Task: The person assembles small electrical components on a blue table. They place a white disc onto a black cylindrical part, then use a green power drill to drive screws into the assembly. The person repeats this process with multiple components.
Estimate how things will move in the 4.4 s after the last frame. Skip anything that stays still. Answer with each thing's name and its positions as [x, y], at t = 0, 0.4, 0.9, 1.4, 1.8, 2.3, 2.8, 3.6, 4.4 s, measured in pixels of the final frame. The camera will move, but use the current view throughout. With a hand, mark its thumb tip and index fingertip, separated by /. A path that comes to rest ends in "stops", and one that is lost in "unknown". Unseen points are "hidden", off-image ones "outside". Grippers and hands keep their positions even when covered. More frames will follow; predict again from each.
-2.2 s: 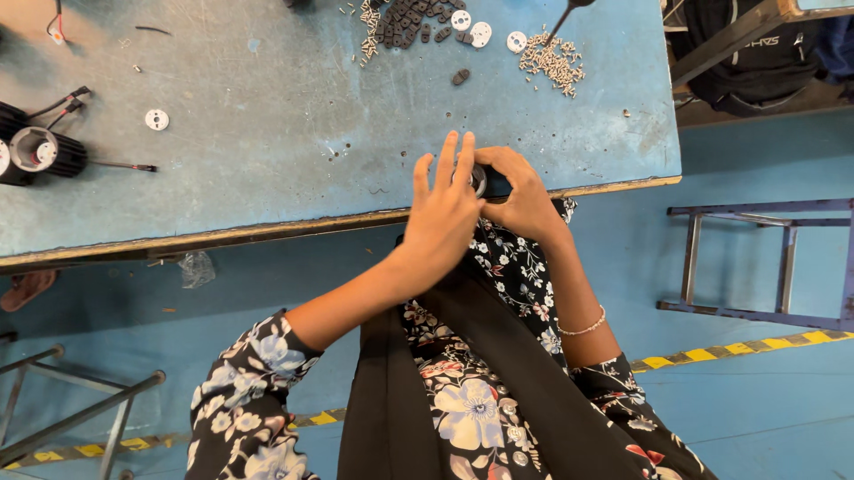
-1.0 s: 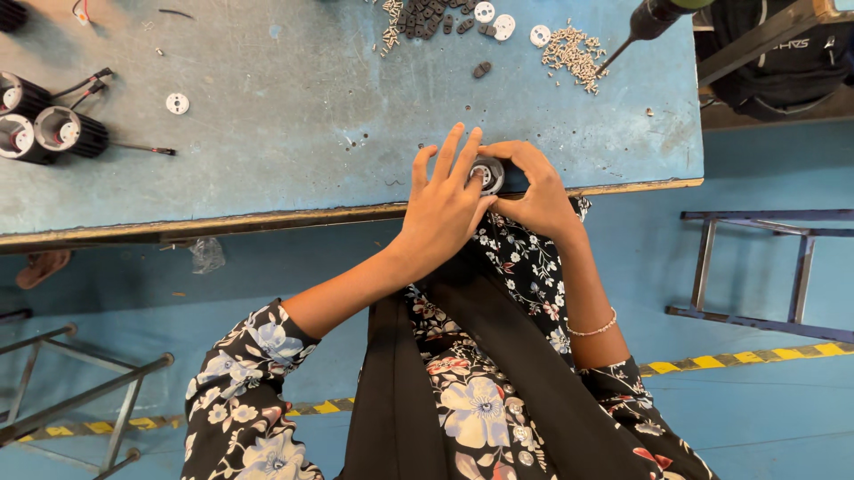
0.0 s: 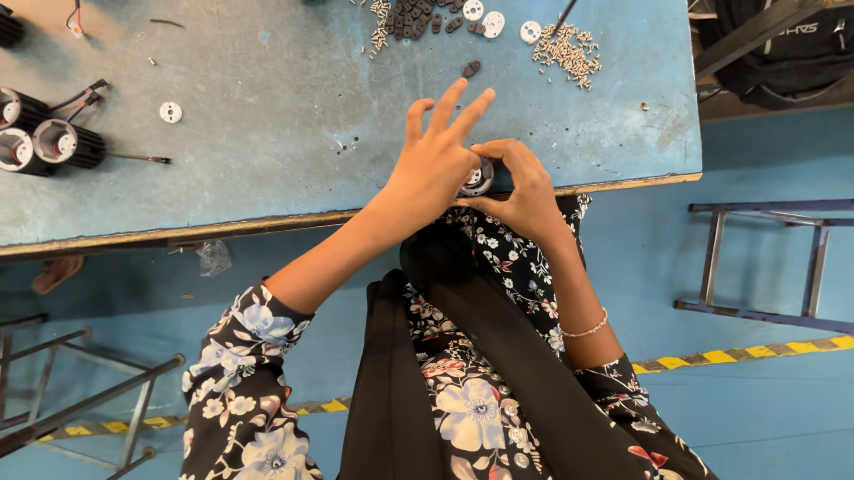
left hand: [465, 177]/[466, 172] [460, 177]/[464, 168] [461, 161]/[501, 144] [467, 210]/[462, 185] [462, 204]/[455, 184] [460, 203]/[460, 192] [474, 211]/[467, 184] stops

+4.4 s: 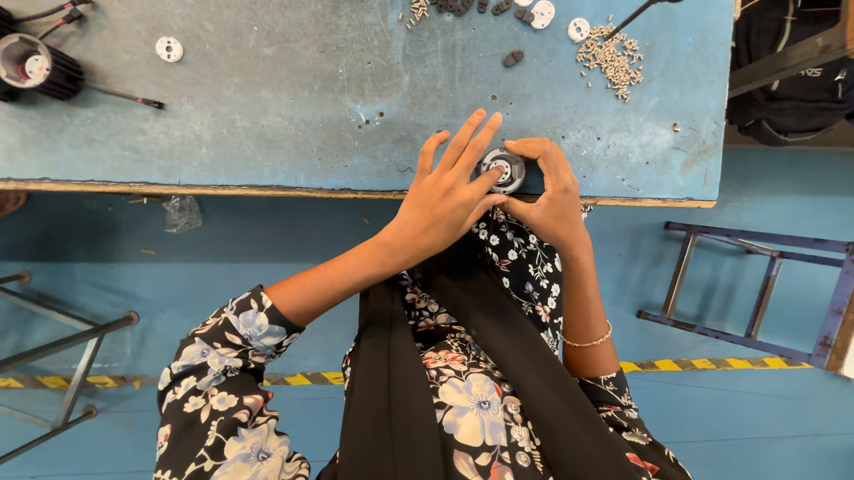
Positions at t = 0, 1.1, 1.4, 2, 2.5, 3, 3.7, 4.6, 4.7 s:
left hand: [502, 202]/[498, 170] [497, 201]/[494, 171] [497, 196]/[494, 170] [491, 198]/[495, 164] [494, 204]/[494, 168] [495, 207]/[492, 185] [493, 204]/[491, 167] [483, 198]/[487, 161] [483, 198]/[485, 159]
right hand: [492, 197]/[512, 147] [492, 199]/[514, 156] [499, 198]/[509, 163] [494, 199]/[504, 163] [499, 205]/[530, 153] [500, 209]/[523, 166] [502, 202]/[518, 170] [494, 202]/[500, 172] [493, 201]/[501, 172]

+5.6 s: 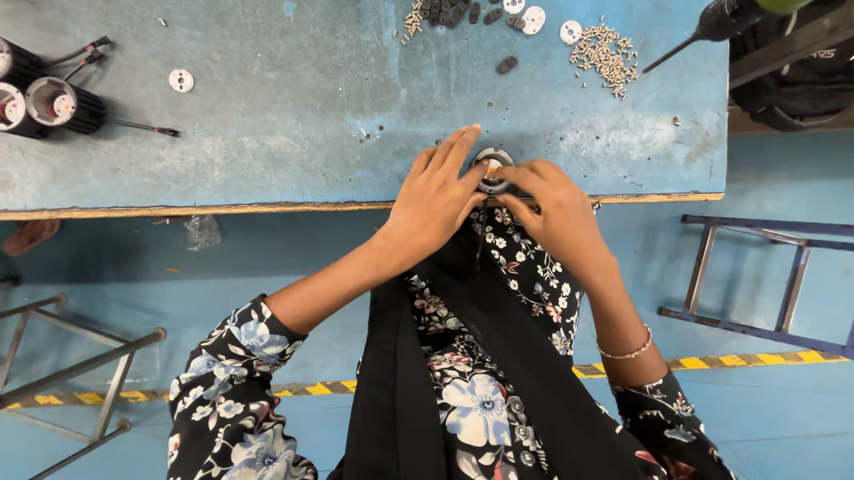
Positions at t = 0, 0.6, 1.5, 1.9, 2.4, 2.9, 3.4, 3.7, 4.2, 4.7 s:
left hand: [481, 198]/[485, 160] [482, 202]/[488, 169] [471, 200]/[482, 176] [477, 204]/[484, 179] [481, 207]/[492, 167] [481, 206]/[492, 173] [476, 194]/[486, 183] [480, 202]/[491, 179] stops
right hand: [499, 200]/[500, 168] [510, 202]/[527, 149] [487, 210]/[494, 158] [491, 211]/[497, 161] [497, 207]/[499, 158] [505, 210]/[497, 176] [507, 211]/[502, 182] stops

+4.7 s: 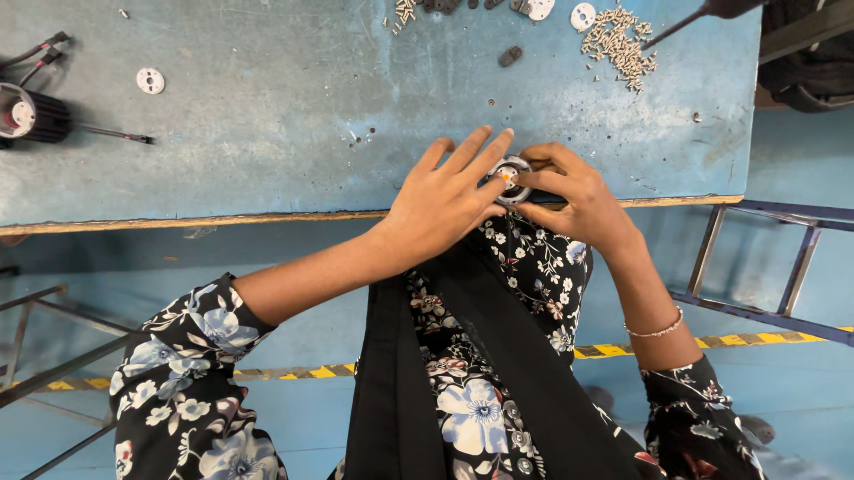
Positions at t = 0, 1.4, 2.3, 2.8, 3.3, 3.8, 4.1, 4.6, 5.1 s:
black cylindrical housing: [511, 180] [511, 185] [519, 174] [524, 171] [524, 166] [524, 162] stops
white disc: [507, 177] [507, 184] [511, 173] [519, 170] [521, 166] [519, 161] stops
green power drill: [723, 8] [723, 8] [723, 8] [723, 8] outside hidden hidden hidden hidden
small screw: hidden hidden [609, 63] [618, 48] [635, 53] [713, 72] [721, 85] [654, 96] [568, 181]
left hand: [498, 208]/[498, 173] [493, 214]/[505, 177] [505, 206]/[506, 170] [512, 205]/[516, 170] [513, 201]/[514, 168] [514, 196]/[516, 163] stops
right hand: [518, 209]/[516, 178] [565, 181]/[573, 134] [609, 66]/[613, 58] [620, 55]/[622, 45] [639, 56]/[636, 43] [708, 70]/[713, 68] [721, 90]/[748, 72] outside outside

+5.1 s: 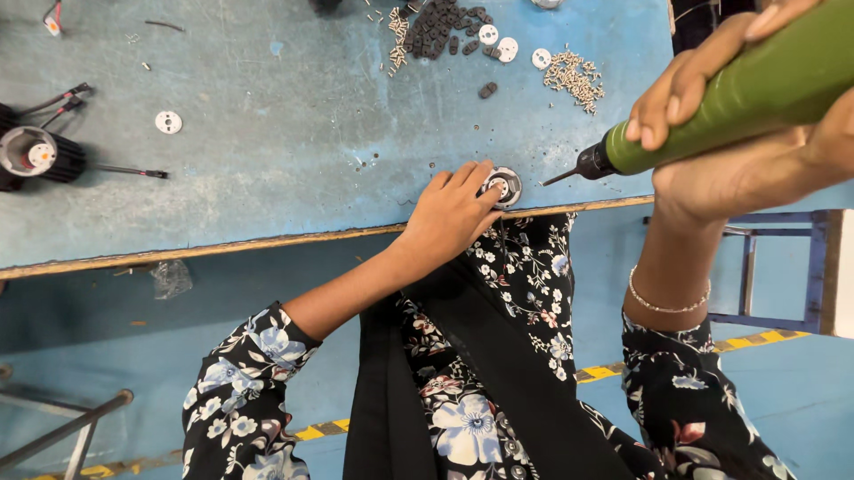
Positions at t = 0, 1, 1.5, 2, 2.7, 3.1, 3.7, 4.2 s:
black cylindrical housing: [503, 187] [500, 183] [503, 180] [500, 173] [510, 178] [514, 178] [512, 177] [509, 166]
green power drill: [747, 93] outside outside [661, 50] [629, 101] [649, 95] [654, 74] outside
small screw: [547, 183] [566, 106] [539, 151] hidden hidden hidden hidden hidden
left hand: [495, 216]/[494, 187] [495, 213]/[493, 186] [497, 210]/[496, 182] [501, 207]/[501, 181] [508, 210]/[506, 186] [511, 211]/[510, 186] [508, 211]/[504, 188] [502, 200]/[498, 172]
right hand: outside/[728, 69] [559, 109]/[558, 100] [537, 148]/[526, 140] [561, 133]/[554, 126] [578, 121]/[581, 118] [604, 112]/[604, 114] [595, 127]/[599, 124] [559, 126]/[549, 130]

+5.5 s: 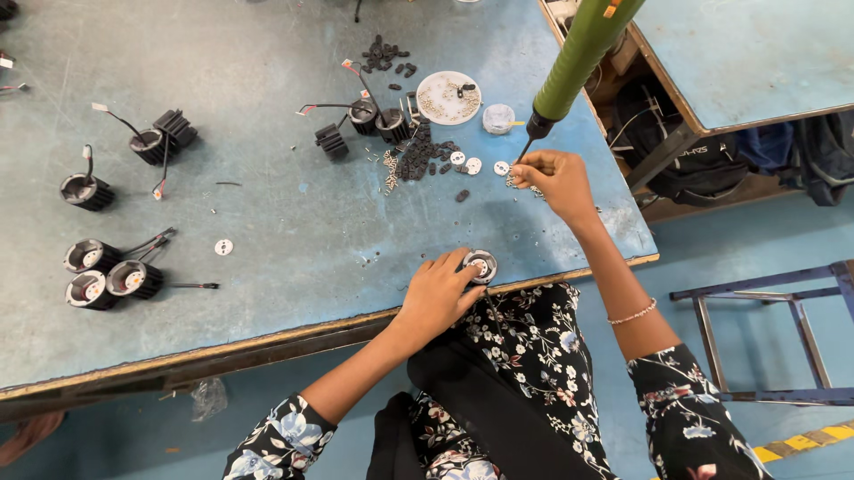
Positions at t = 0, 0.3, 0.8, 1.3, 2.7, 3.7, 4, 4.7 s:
green power drill: [579, 56] [571, 63] [595, 84] [611, 80] [573, 186] [549, 181] [552, 178] [556, 177]
small screw: [514, 168] [511, 177] [521, 202] [537, 206] [467, 260] [458, 260] [462, 264] hidden
right hand: [518, 167]/[515, 165] [515, 176]/[515, 175] [526, 203]/[520, 202] [539, 211]/[538, 206] [615, 212]/[549, 194] [564, 211]/[519, 199] [566, 204]/[520, 197] [555, 215]/[513, 204]

